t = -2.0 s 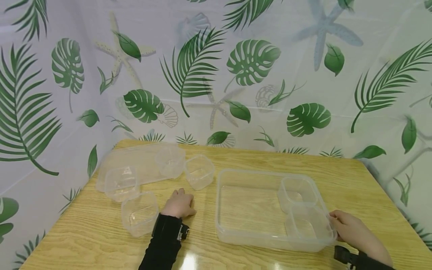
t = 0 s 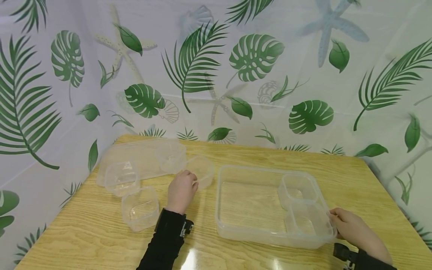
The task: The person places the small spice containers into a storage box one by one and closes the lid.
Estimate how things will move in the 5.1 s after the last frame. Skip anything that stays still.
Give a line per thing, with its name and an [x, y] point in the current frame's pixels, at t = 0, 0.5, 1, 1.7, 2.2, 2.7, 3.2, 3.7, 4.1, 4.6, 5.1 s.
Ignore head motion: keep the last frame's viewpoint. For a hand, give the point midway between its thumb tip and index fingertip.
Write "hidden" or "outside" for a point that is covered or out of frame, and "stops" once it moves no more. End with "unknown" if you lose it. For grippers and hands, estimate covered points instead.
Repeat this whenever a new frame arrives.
small clear plastic container: [200, 172] [199, 174] [197, 166] [210, 161] [224, 167] [234, 174] [239, 185] [241, 196] [240, 202] [241, 204] [241, 206]
left hand: [206, 178] [204, 180] [203, 174] [214, 173] [225, 179] [232, 186] [236, 193] [239, 199] [239, 204] [237, 208] [238, 210]

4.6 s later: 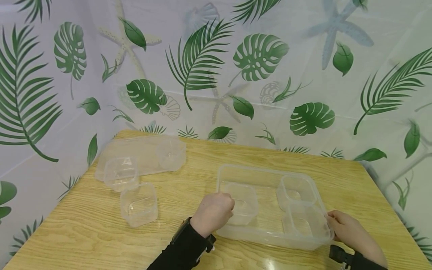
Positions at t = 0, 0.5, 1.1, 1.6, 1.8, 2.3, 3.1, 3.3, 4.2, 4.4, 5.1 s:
small clear plastic container: [240, 203] [241, 205] [243, 207] [252, 209] [258, 211] [267, 216] [273, 217] stops
left hand: [237, 207] [238, 209] [238, 209] [246, 214] [252, 217] [259, 227] [264, 230] [264, 230] [263, 226] [259, 219] [231, 187]

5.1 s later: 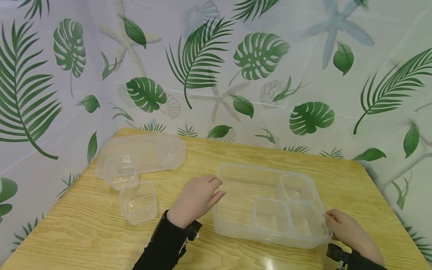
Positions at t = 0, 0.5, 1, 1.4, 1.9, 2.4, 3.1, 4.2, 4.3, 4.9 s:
small clear plastic container: [138, 202] [138, 202] [138, 202] [138, 202] [138, 202] [141, 200] [142, 199] [155, 189] [157, 189] [178, 179]
left hand: [230, 185] [196, 175] [171, 171] [158, 172] [157, 177] [155, 182] [150, 179] [159, 170] [160, 169] [181, 163]

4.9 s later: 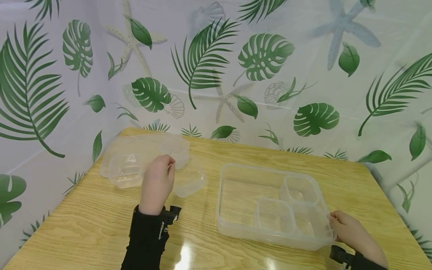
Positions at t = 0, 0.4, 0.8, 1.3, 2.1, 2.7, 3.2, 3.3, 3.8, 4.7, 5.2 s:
small clear plastic container: [188, 178] [210, 175] [234, 184] [243, 198] [241, 209] [238, 209] [238, 208] [238, 208] [240, 204] [238, 200] [238, 201]
left hand: [185, 162] [204, 162] [223, 170] [236, 181] [236, 187] [235, 189] [233, 187] [233, 188] [238, 193] [254, 214] [253, 219]

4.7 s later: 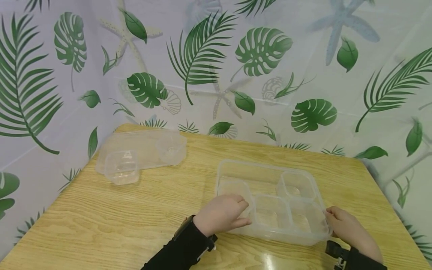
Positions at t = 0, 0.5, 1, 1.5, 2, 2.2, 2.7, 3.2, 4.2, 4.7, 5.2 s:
small clear plastic container: [234, 197] [234, 197] [236, 200] [236, 204] [236, 208] stops
left hand: [251, 210] [249, 215] [247, 218] [247, 218] [244, 208] [237, 196] [209, 170] [171, 155] [149, 160] [153, 164] [153, 165]

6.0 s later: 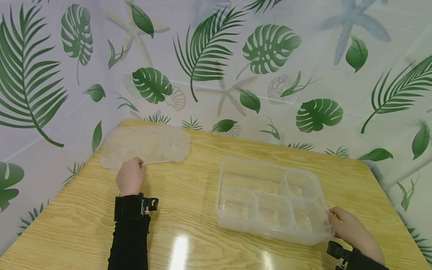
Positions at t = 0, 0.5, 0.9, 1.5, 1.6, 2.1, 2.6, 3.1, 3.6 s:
small clear plastic container: [128, 159] [131, 157] [135, 157] [139, 154] [141, 154] [154, 153] [169, 153] [182, 155] [195, 158]
left hand: [156, 161] [156, 159] [158, 158] [163, 155] [165, 154] [178, 154] [193, 156] [205, 160] [215, 164]

